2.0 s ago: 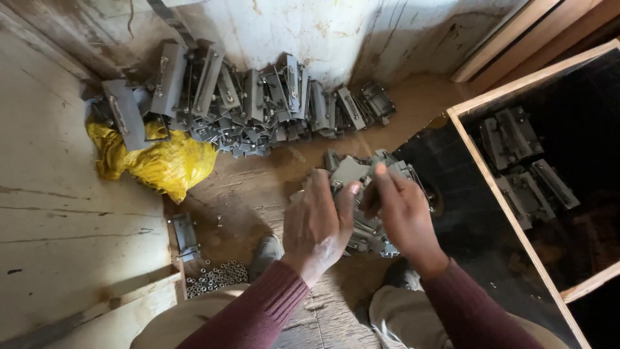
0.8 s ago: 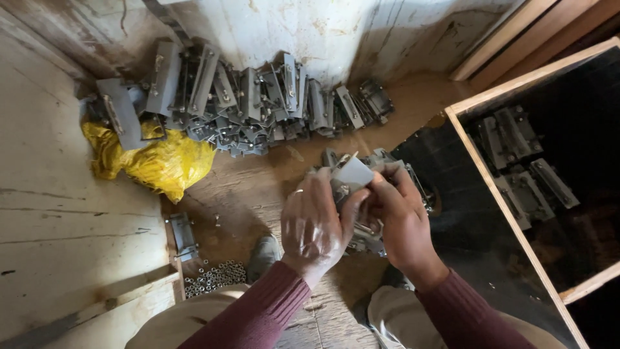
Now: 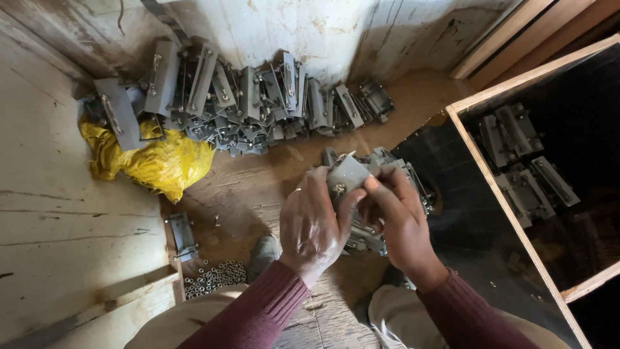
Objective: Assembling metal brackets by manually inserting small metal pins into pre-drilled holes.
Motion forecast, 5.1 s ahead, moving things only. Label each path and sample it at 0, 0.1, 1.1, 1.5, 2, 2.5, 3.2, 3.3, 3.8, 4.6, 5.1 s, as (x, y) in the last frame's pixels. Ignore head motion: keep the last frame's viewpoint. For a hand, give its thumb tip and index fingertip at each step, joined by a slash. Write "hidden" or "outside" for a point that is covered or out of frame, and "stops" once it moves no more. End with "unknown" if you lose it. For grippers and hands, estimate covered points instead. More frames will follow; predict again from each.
gray metal bracket with bolts: (347, 181) (348, 183) (352, 185) (330, 177) (306, 190) (314, 188) stops
left hand: (366, 192)/(331, 168) (367, 194)/(333, 169) (370, 197)/(336, 169) (347, 177)/(323, 172) (287, 158)/(302, 166) (323, 155)/(298, 168) (320, 149)/(293, 163) (316, 148)/(294, 163) (325, 150)/(308, 164) (326, 155)/(305, 168) (323, 153)/(306, 169)
right hand: (376, 179)/(364, 187) (382, 171)/(364, 201) (389, 175)/(368, 198) (378, 173)/(365, 204) (322, 236)/(322, 218) (337, 213)/(350, 226) (335, 216)/(344, 216) (333, 221)/(337, 214) (345, 212)/(353, 225) (345, 213)/(351, 224) (357, 192)/(368, 204)

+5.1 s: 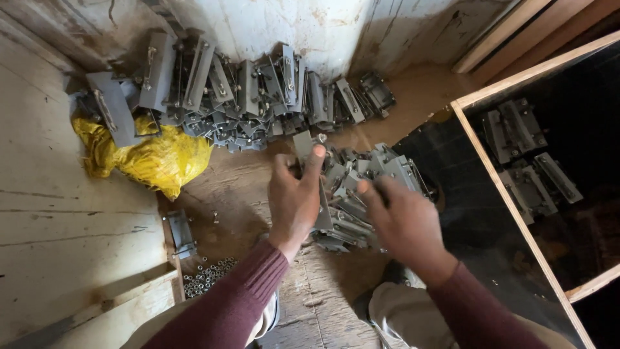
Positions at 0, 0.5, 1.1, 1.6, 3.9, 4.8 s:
gray metal bracket with bolts: (313, 180) (315, 174) (332, 184) (331, 184) (334, 187) hidden
gray metal bracket with bolts: (181, 234) (181, 234) (181, 234) (181, 234) (217, 221) (302, 195)
left hand: (322, 150)/(305, 167) (335, 167)/(299, 157) (354, 184)/(339, 175) (341, 197)/(324, 180) (211, 217)/(202, 216) (314, 180)/(315, 168)
right hand: (357, 190)/(368, 202) (388, 156)/(382, 173) (386, 163)/(384, 178) (378, 169)/(378, 179) unknown

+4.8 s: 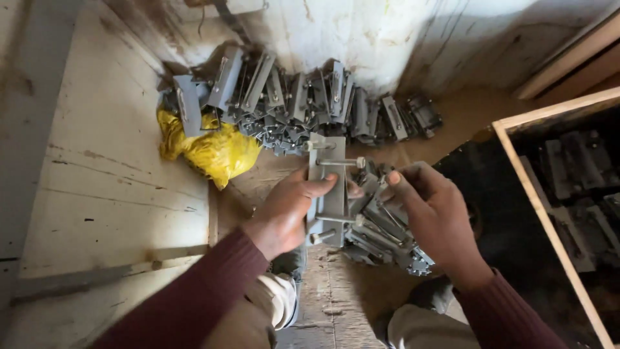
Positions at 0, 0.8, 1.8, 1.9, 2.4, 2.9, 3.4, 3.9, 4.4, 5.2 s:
gray metal bracket with bolts: (327, 191) (342, 174) (331, 183) (335, 184) (345, 186) (348, 186) (350, 183) (353, 185) (353, 184) (338, 181)
left hand: (338, 175)/(341, 166) (358, 163)/(349, 151) (366, 173)/(357, 163) (366, 171)/(357, 164) (371, 170)/(371, 182) (376, 173)/(377, 182) (375, 172)/(378, 179) (374, 174)/(381, 184) (375, 173)/(380, 185) (344, 157)/(353, 165)
right hand: (387, 176)/(386, 191) (365, 216)/(352, 205) (382, 222)/(375, 215) (382, 220)/(378, 209) (390, 189)/(389, 189) (398, 181)/(386, 201) (384, 189)/(384, 194) (396, 182)/(391, 206) (391, 182)/(385, 204) (371, 227)/(370, 215)

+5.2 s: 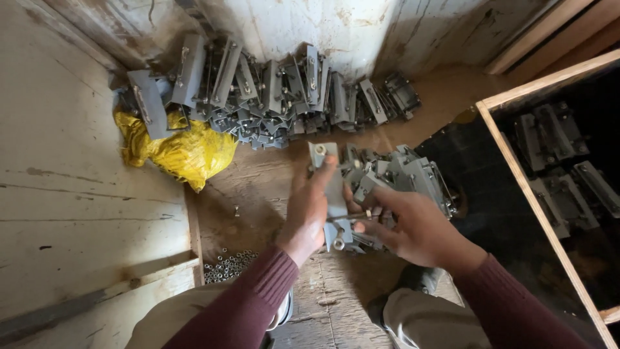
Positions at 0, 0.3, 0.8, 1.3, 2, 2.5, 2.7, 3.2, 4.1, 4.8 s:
gray metal bracket with bolts: (330, 196) (320, 191) (323, 190) (327, 193) (330, 194) (341, 190) (345, 188) stops
left hand: (328, 152)/(337, 158) (317, 147)/(323, 156) (322, 149)/(326, 154) (327, 148)/(330, 155) (330, 154)/(328, 155) (359, 185)/(337, 168) (355, 195)/(341, 174) (353, 196)/(337, 178) (353, 202)/(338, 182) (358, 198)/(337, 179)
right hand: (362, 223)/(360, 210) (357, 223)/(355, 203) (357, 209)/(360, 208) (362, 204)/(367, 221) (357, 207)/(367, 217) (369, 186)/(379, 173) (368, 186)/(372, 175) (375, 175)/(372, 190) (375, 172)/(370, 188) (370, 177)/(373, 187)

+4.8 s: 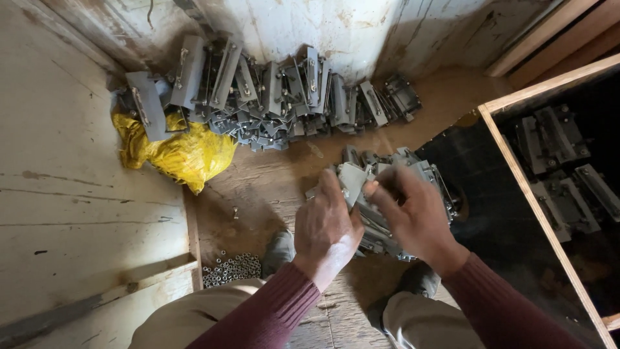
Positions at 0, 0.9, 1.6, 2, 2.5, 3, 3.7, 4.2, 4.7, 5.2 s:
gray metal bracket with bolts: (348, 192) (319, 204) (321, 203) (322, 202) (325, 202) (331, 195) (331, 190) (331, 187) (329, 181) (320, 182)
left hand: (359, 203)/(338, 184) (326, 183)/(316, 189) (326, 177)/(319, 183) (331, 180)/(326, 187) (340, 172)/(336, 182) (349, 163)/(343, 175) (344, 157)/(337, 171) (342, 159)/(330, 168) (338, 152)/(330, 163) (323, 157)/(326, 161)
right hand: (372, 182)/(374, 192) (345, 235)/(348, 228) (341, 227)/(342, 215) (338, 224)/(337, 213) (334, 227)/(339, 209) (351, 217)/(341, 195) (355, 219)/(348, 195) (345, 220)/(342, 199) (346, 214)/(339, 192) (354, 210)/(340, 201)

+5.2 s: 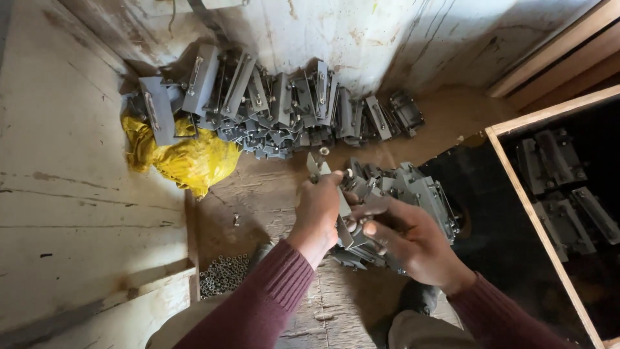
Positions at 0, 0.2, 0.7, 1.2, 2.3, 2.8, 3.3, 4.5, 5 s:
gray metal bracket with bolts: (334, 199) (337, 202) (340, 202) (345, 204) (358, 200) (357, 204) (355, 196) hidden hidden
left hand: (336, 174)/(338, 178) (342, 176)/(340, 184) (343, 177)/(346, 183) (349, 179)/(358, 190) (376, 206)/(343, 201) (370, 230)/(348, 198) (371, 205)/(359, 201) (265, 148)/(274, 143) (228, 135)/(233, 133)
right hand: (370, 231)/(356, 221) (363, 234)/(361, 218) (369, 234)/(359, 231) (364, 236)/(367, 225) (415, 181)/(405, 191) (395, 182)/(388, 191) (388, 188)/(384, 195) (319, 196)/(318, 202) (179, 138)/(182, 132)

